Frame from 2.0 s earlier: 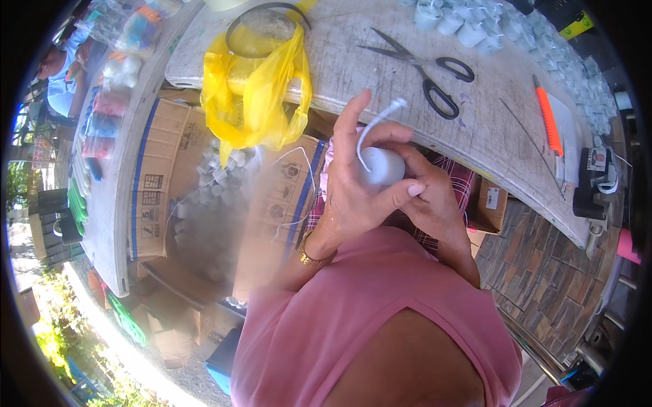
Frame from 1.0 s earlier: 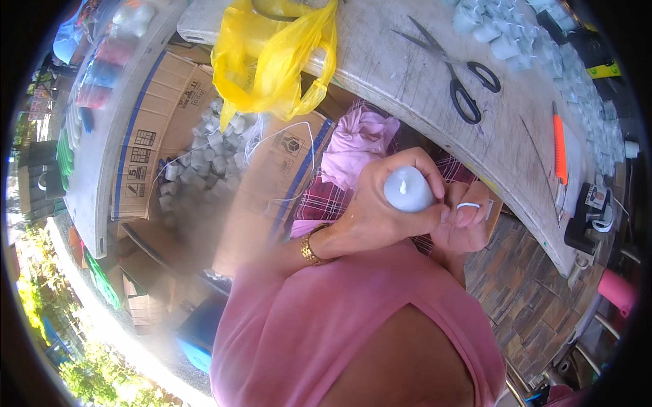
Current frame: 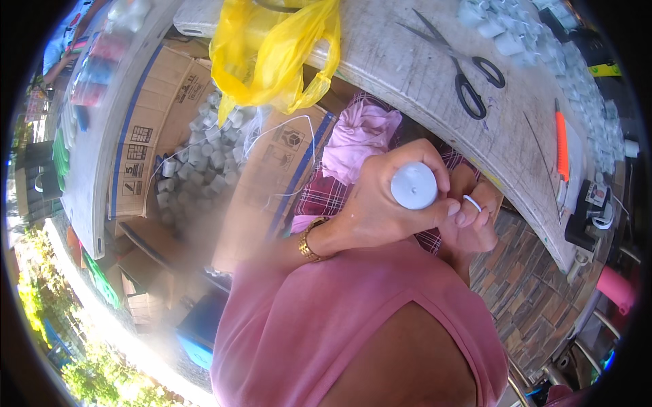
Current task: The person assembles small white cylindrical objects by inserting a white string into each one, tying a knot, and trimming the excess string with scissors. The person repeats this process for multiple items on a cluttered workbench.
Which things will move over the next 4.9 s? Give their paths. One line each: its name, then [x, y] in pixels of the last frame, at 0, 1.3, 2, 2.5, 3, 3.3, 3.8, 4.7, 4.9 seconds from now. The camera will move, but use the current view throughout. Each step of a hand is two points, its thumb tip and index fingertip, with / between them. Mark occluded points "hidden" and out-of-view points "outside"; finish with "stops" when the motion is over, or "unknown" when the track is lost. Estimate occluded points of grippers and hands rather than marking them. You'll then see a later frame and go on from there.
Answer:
small white cylindrical candle: [415, 187] [400, 128] [398, 128] [402, 129] [433, 157] [432, 150] [421, 146] [437, 150] [440, 153]
thin metal rod: [541, 153] hidden [438, 173] [435, 166] hidden hidden hidden [548, 146] [548, 146]
long white string: [472, 202] [423, 156] [420, 154] [422, 153] [433, 143] [425, 136] [454, 184] hidden hidden
left hand: [443, 210]/[441, 187] [376, 93]/[407, 119] [366, 93]/[405, 114] [400, 105]/[409, 112] [449, 167]/[442, 124] [444, 164]/[432, 122] [437, 164]/[426, 104] [456, 178]/[443, 117] [461, 185]/[449, 120]
right hand: [493, 216]/[462, 221] [476, 188]/[478, 177] [445, 178]/[445, 157] [439, 178]/[439, 160] [425, 183]/[417, 176] [426, 181]/[416, 174] [509, 183]/[509, 176] [416, 177]/[412, 158] [414, 174]/[417, 155]

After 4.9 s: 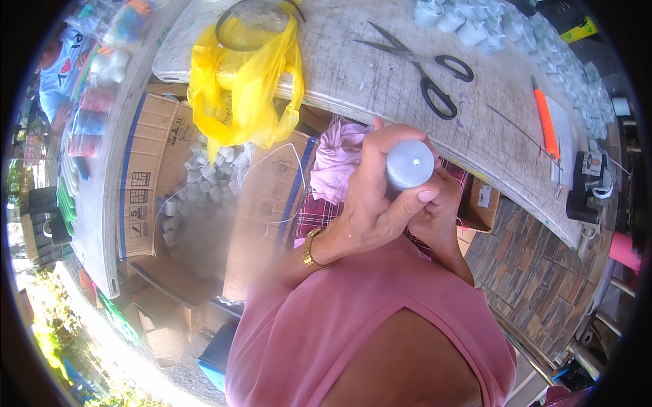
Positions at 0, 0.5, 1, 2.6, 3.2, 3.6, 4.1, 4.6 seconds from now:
small white cylindrical candle: [410, 165] [407, 162] [412, 177] [398, 200] [394, 192] [391, 191] [387, 188] [375, 161]
left hand: [435, 192]/[414, 131] [431, 182]/[409, 125] [422, 184]/[429, 145] [402, 192]/[392, 158] [385, 180]/[391, 154] [380, 171]/[389, 153] [363, 155]/[384, 154] [396, 175]/[369, 118]
right hand: [394, 186]/[395, 168] [415, 178]/[414, 164] [425, 162]/[430, 158] [412, 185]/[416, 186] [406, 183]/[409, 183] [404, 185]/[408, 182] [402, 185]/[397, 176] [428, 92]/[433, 56]

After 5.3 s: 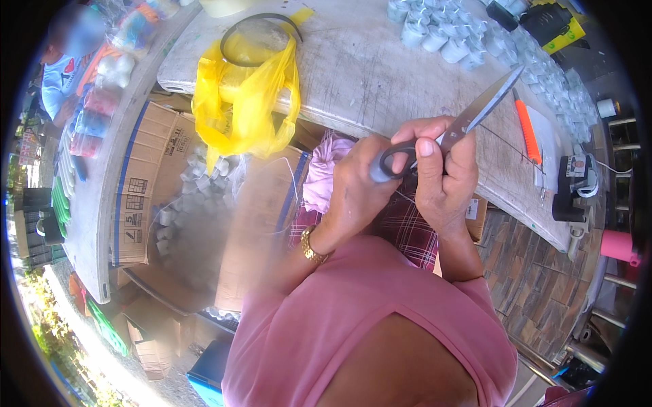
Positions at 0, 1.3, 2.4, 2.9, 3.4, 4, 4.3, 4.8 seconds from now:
small white cylindrical candle: [383, 169] [387, 171] [392, 177] [386, 177] [377, 177] [377, 180] [376, 180] [367, 175]
black-handled scissors: [448, 137] [497, 147] [462, 127] [447, 137] [392, 149] [389, 147] [393, 142] [388, 139]
long white string: [407, 198] [413, 203] [420, 206] [413, 207] [411, 206] [408, 204] [406, 203] [395, 194]
left hand: [402, 163]/[391, 152] [398, 172]/[392, 158] [401, 181]/[405, 159] [391, 189]/[392, 163] [375, 187]/[375, 149] [374, 186]/[375, 150] [377, 184]/[375, 149] [370, 177]/[368, 147]
right hand: [427, 138]/[426, 133] [457, 139]/[449, 139] [461, 120]/[446, 126] [428, 156]/[423, 148] [389, 171]/[397, 161] [388, 173]/[394, 159] [389, 174]/[395, 164] [385, 171]/[383, 159]

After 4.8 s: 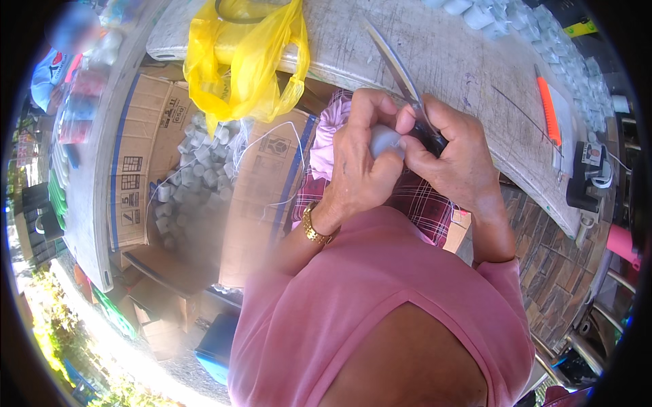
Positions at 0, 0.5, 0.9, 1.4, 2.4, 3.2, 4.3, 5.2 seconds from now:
small white cylindrical candle: [386, 141] [386, 136] [391, 141] [399, 139] [402, 148] [407, 147] [411, 153] [407, 147]
black-handled scissors: [415, 102] [421, 132] [410, 140] [500, 106] [482, 129] [500, 142] [577, 203] [573, 164]
long white string: [419, 164] [406, 155] [396, 156] [434, 177] [431, 177] hidden [442, 186] [441, 191]
left hand: [390, 143]/[388, 109] [389, 141]/[384, 100] [396, 130]/[394, 111] [410, 142]/[405, 116] [422, 136]/[410, 121] [417, 135]/[408, 125] [421, 168]/[416, 161] [423, 158]/[425, 143]
right hand: [406, 138]/[405, 124] [422, 139]/[405, 133] [415, 149]/[394, 130] [498, 89]/[478, 77] [479, 113]/[450, 96] [470, 126]/[448, 119] [558, 167]/[526, 141] [572, 139]/[537, 119]

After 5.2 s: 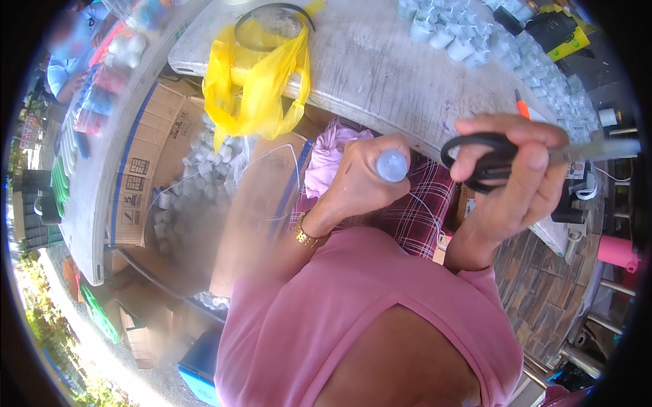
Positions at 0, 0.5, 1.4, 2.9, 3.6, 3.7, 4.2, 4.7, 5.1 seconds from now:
small white cylindrical candle: [391, 166] [399, 166] [388, 152] [346, 163] [349, 162] [349, 161] [340, 159] [355, 174] [374, 164]
black-handled scissors: [530, 158] [500, 152] [429, 139] [398, 194] [398, 187] [398, 188] [402, 188] [425, 95] [409, 81]
long white string: [422, 205] [425, 203] hidden [374, 155] [374, 150] [374, 150] [362, 148] [394, 178] [400, 183]
left hand: [406, 175]/[407, 162] [419, 179]/[415, 155] [402, 155]/[400, 124] [329, 139]/[376, 127] [328, 139]/[382, 128] [328, 139]/[382, 126] [323, 137]/[366, 124] [346, 157]/[383, 144] [358, 141]/[392, 138]
right hand: [525, 136]/[493, 125] [488, 140]/[471, 127] [405, 143]/[402, 127] [399, 240]/[391, 192] [400, 238]/[390, 189] [396, 238]/[391, 189] [396, 238]/[400, 188] [450, 121]/[430, 81] [393, 175]/[381, 137]

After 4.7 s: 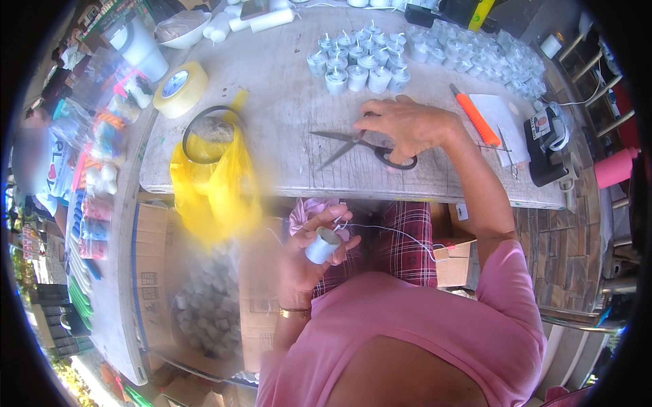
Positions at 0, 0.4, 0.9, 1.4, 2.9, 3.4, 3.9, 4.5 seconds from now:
small white cylindrical candle: [323, 245] [334, 231] [324, 64] hidden hidden hidden hidden hidden
black-handled scissors: [362, 142] [337, 144] stops
long white string: [367, 226] [374, 228] [383, 230] [372, 230] [362, 208] hidden hidden hidden
crumpled pink cloth: [309, 214] [309, 214] [309, 214] [309, 214] [313, 226] [315, 240] [344, 211] [346, 214]
small white cylindrical candle: hidden hidden hidden hidden hidden [267, 248] [307, 253] [325, 241]
left hand: [307, 236]/[339, 207] [313, 218]/[345, 198] [344, 231]/[356, 223] [335, 239]/[338, 232] [215, 270]/[214, 265] [240, 234]/[264, 225] [310, 231]/[317, 242] [339, 232]/[327, 220]
right hand: [393, 155]/[361, 126] [353, 235]/[328, 209] [331, 68]/[334, 49] [338, 21]/[339, 16] [317, 247]/[307, 228] [330, 264]/[312, 232] [340, 197]/[337, 174] [343, 206]/[337, 183]

